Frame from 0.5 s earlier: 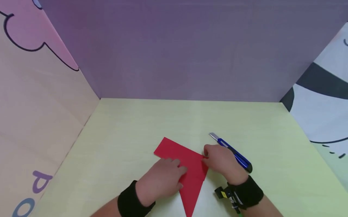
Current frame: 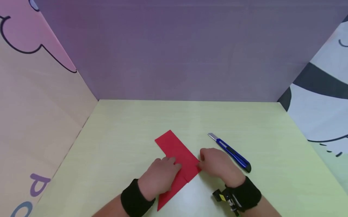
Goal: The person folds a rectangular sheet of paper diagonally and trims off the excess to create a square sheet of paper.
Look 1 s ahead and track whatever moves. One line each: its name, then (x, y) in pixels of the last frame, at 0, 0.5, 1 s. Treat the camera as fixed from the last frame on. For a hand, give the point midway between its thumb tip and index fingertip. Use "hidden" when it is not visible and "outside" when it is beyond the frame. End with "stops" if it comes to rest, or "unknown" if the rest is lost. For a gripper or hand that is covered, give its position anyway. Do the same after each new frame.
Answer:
right hand: (202, 163) (235, 144) (235, 155)

